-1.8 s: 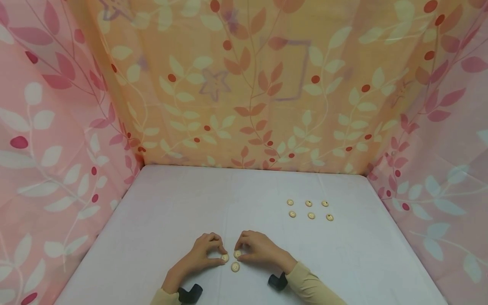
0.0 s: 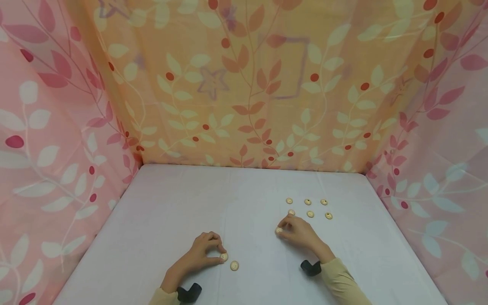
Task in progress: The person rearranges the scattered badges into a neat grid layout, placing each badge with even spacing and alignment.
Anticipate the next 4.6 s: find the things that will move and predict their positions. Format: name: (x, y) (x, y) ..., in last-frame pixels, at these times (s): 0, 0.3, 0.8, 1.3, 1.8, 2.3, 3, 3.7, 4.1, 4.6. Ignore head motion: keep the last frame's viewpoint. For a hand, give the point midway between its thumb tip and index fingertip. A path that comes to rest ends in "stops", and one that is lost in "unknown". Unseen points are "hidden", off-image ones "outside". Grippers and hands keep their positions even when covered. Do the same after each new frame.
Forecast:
round cream badge: (279, 230) (287, 229) (294, 229) stops
right hand: (278, 232) (286, 231) (292, 231) (294, 229) (292, 230) (280, 235) (256, 245) (236, 262) (230, 272) (231, 271)

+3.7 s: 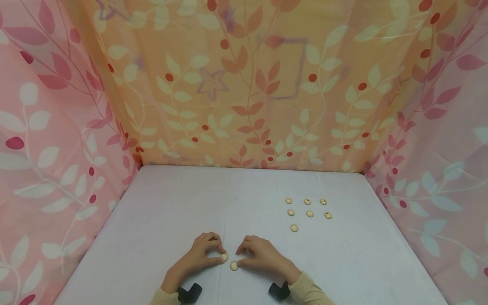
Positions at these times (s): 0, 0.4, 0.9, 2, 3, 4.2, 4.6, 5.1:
round cream badge: (234, 266) (234, 267) (234, 267) (250, 254) (281, 239) (318, 229) (327, 229) (333, 229)
right hand: (236, 262) (230, 272) (231, 271) (247, 257) (280, 242) (317, 232) (327, 230) (332, 230)

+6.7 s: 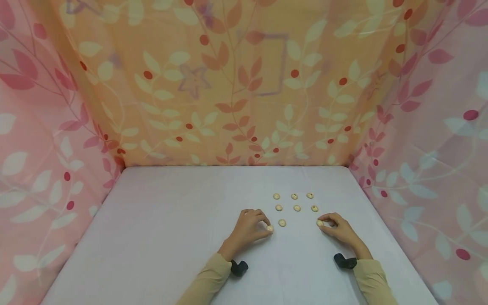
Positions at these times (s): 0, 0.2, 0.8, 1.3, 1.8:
round cream badge: (270, 228) (277, 224) (295, 223) (301, 223) (302, 223)
left hand: (270, 230) (277, 227) (295, 224) (302, 224) (302, 223)

